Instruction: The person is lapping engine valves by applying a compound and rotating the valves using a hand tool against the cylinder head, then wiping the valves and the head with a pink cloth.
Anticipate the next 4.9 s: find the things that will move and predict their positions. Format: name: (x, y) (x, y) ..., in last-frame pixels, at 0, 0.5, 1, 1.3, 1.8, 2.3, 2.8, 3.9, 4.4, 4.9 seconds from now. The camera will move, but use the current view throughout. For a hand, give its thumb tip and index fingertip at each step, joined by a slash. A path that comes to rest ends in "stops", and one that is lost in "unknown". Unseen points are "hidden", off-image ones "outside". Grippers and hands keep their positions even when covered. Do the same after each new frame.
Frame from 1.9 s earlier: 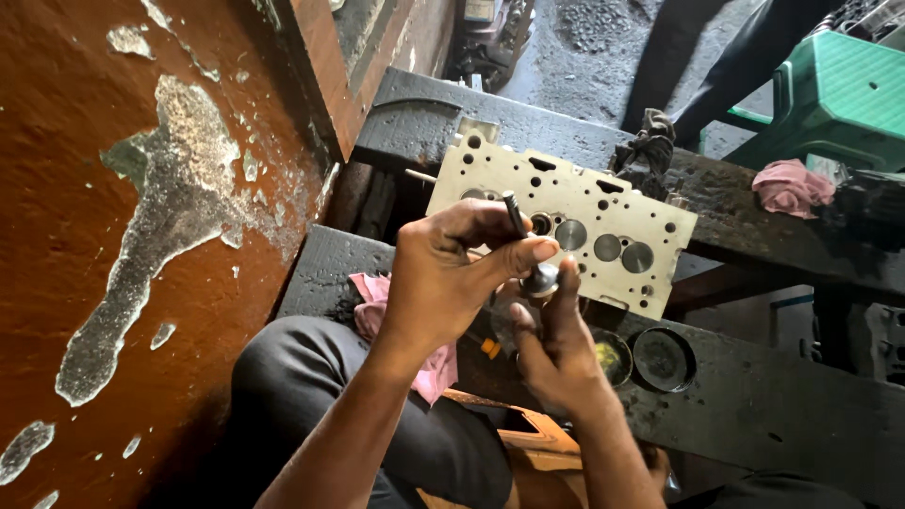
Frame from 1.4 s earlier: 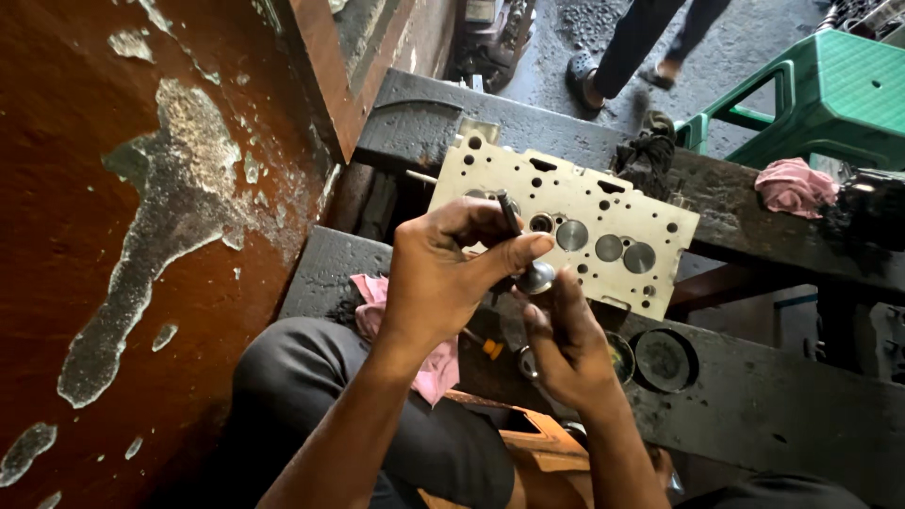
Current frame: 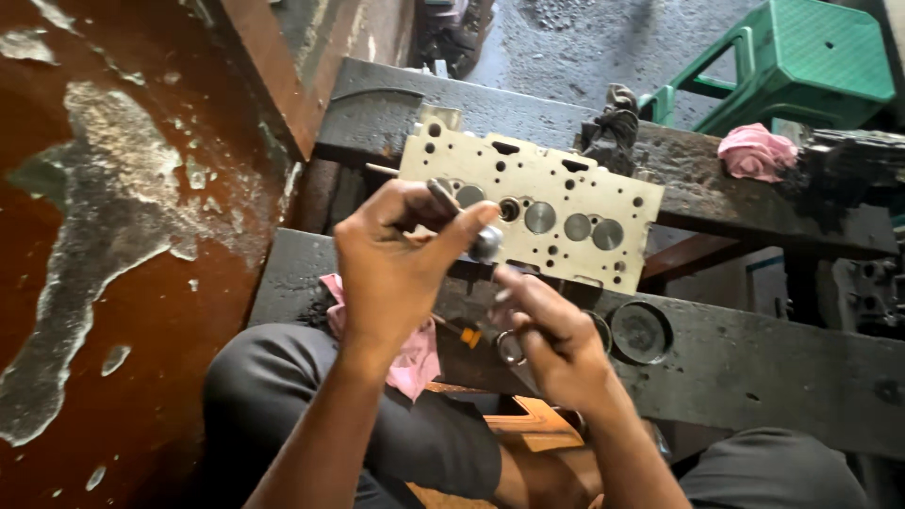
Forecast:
steel engine valve: (470, 223) (461, 214) (459, 214) (462, 215) (468, 217) (468, 220) (471, 221) (478, 232) (517, 262) (516, 258)
left hand: (482, 207)/(453, 216) (477, 202)/(447, 209) (475, 199)/(445, 211) (479, 201)/(449, 212) (484, 206)/(455, 214) (486, 207)/(460, 212) (487, 212)/(465, 212) (489, 227)/(476, 218) (513, 254)/(518, 232) (510, 247)/(522, 227)
right hand: (531, 330)/(507, 270) (627, 321)/(640, 276) (631, 324)/(645, 277) (623, 320)/(630, 269) (623, 324)/(640, 276) (582, 391)/(559, 325) (543, 407)/(514, 338) (543, 388)/(539, 288) (543, 381)/(561, 275) (546, 376)/(557, 272)

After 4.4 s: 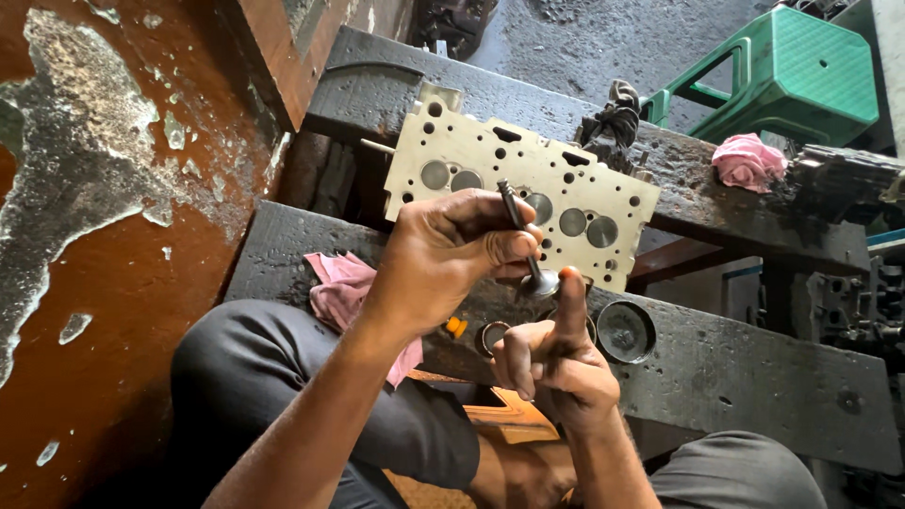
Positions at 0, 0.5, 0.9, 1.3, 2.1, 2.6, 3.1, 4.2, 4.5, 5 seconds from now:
steel engine valve: (526, 249) (525, 245) (525, 248) (515, 243) (525, 241) (528, 237) (537, 237) (563, 246) (632, 223) (541, 202)
pink cloth: (348, 300) (348, 300) (348, 300) (348, 300) (348, 300) (348, 300) (348, 300) (348, 300) (348, 300) (385, 343)
left hand: (523, 240)/(528, 218) (520, 234)/(533, 213) (528, 232)/(524, 226) (511, 236)/(521, 219) (523, 233)/(527, 218) (528, 230)/(527, 211) (536, 231)/(534, 214) (540, 264)/(570, 248) (541, 243)/(541, 228) (413, 320)/(372, 296)
right hand: (541, 372)/(569, 266) (545, 368)/(564, 262) (547, 372)/(561, 263) (548, 362)/(554, 267) (533, 341)/(572, 264) (535, 348)/(568, 267) (536, 340)/(570, 254) (577, 261)/(632, 205) (645, 239)/(741, 223) (538, 220)/(599, 187)

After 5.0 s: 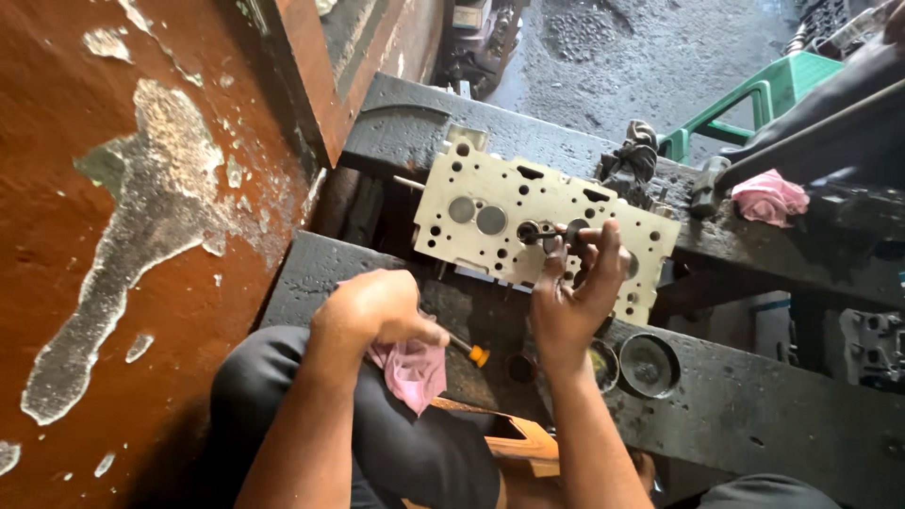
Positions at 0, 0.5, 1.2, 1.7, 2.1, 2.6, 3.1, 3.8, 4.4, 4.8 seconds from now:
steel engine valve: (560, 233) (550, 234) (530, 232) stops
pink cloth: (410, 365) (413, 366) (419, 327) (440, 334) (410, 286) (357, 249) (337, 214) (354, 214) (391, 217) (413, 238)
lapping stick with orange suction cup: (452, 339) (452, 339) (452, 339) (442, 332) (436, 328) (430, 324) (521, 316) (521, 216) (516, 211) (658, 187)
left hand: (436, 343)/(397, 319) (411, 342)/(398, 322) (441, 260)/(421, 277) (510, 264)/(523, 255) (370, 153)/(393, 218) (240, 119)/(289, 182) (258, 147)/(253, 148) (309, 145)/(317, 158) (367, 153)/(396, 173) (416, 192)/(433, 214)
right hand: (557, 250)/(615, 221) (546, 246)/(577, 215) (542, 285)/(556, 220) (468, 322)/(470, 265) (419, 317)/(421, 327) (457, 363)/(454, 335) (491, 314)/(494, 300) (494, 225)/(501, 213) (488, 218)/(506, 216) (564, 194)/(578, 194)

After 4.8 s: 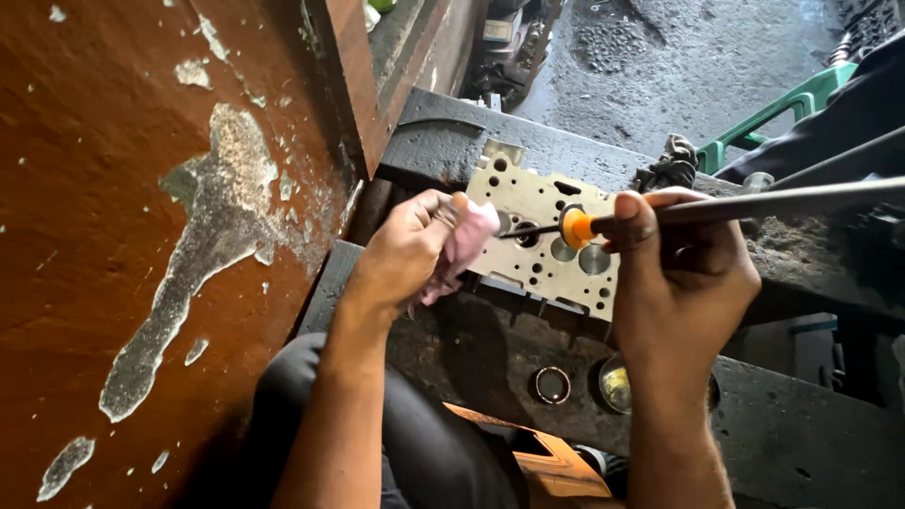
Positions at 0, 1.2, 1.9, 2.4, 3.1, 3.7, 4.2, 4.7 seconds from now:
steel engine valve: (544, 229) (505, 245) (441, 201) (459, 216) (505, 247) (507, 254) (512, 267) (501, 264)
pink cloth: (461, 247) (445, 308) (445, 308) (451, 294) (518, 304) (498, 333) (495, 349) (480, 349)
lapping stick with orange suction cup: (728, 209) (653, 273) (484, 312) hidden hidden hidden hidden hidden
left hand: (462, 201)/(475, 222) (510, 226)/(515, 220) (455, 178)/(441, 178) (464, 190)/(459, 173) (515, 212)/(490, 211) (509, 235)/(522, 212) (546, 254)/(512, 236) (504, 242)/(521, 225)
right hand: (617, 209)/(630, 210) (580, 262)/(573, 266) (481, 338)/(501, 333) (470, 285)/(457, 274) (523, 291)/(537, 252) (516, 306)/(522, 258) (507, 313)/(505, 261) (507, 314)/(502, 278)

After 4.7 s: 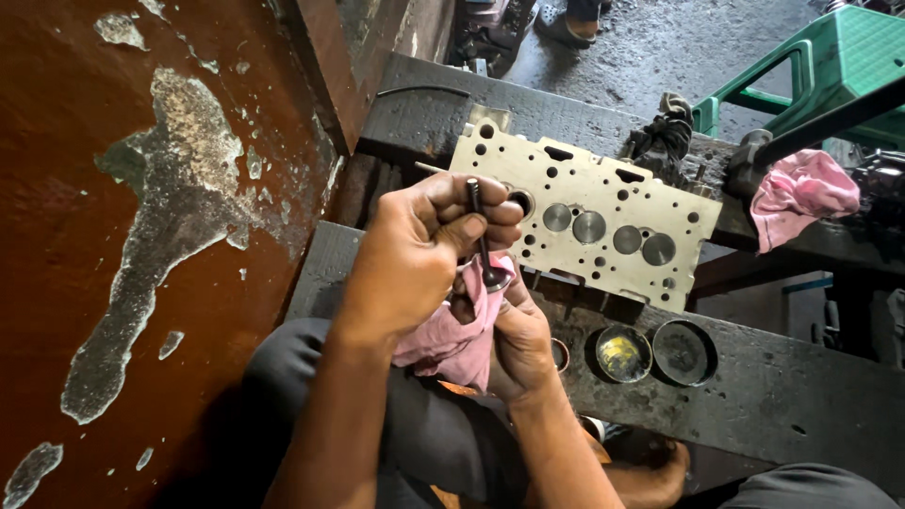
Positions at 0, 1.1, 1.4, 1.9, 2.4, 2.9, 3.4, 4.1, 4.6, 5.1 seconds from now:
steel engine valve: (484, 243) (460, 235) (438, 207) (428, 167) (449, 179) (471, 193) (497, 200) (542, 234) (545, 235) (524, 227)
pink cloth: (452, 332) (436, 318) (418, 307) (452, 359) stops
left hand: (484, 219)/(500, 200) (459, 195)/(467, 187) (427, 168)/(430, 167) (421, 155)/(419, 150) (448, 167)/(444, 158) (477, 183)/(469, 159) (506, 200)/(503, 170) (537, 223)/(541, 204) (539, 225)/(547, 206) (525, 220)/(526, 200)
right hand: (494, 295)/(488, 258) (474, 279)/(470, 246) (437, 302)/(430, 269) (615, 390)/(624, 356) (628, 391)/(628, 371) (632, 394)/(630, 374) (625, 391)/(626, 362) (519, 344)/(601, 240) (558, 332)/(588, 238) (537, 329)/(540, 262)

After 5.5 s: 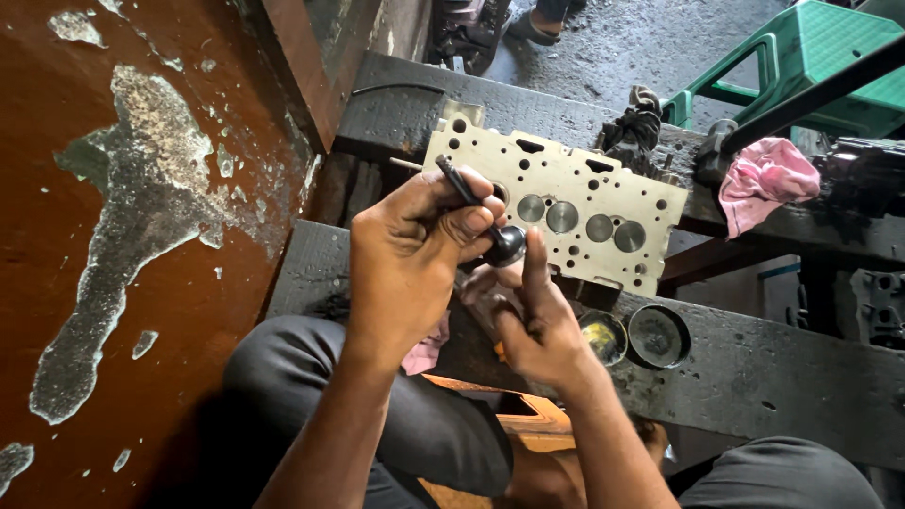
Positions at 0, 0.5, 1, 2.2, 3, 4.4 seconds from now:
left hand: (485, 208)/(485, 189) (487, 211)/(488, 187) (491, 213)/(493, 191) (499, 215)/(485, 194) (506, 211)/(488, 198) (490, 191)/(463, 211)
right hand: (509, 306)/(538, 227) (519, 298)/(526, 233) (517, 295)/(539, 224) (517, 293)/(522, 234) (515, 305)/(532, 224) (565, 366)/(539, 301)

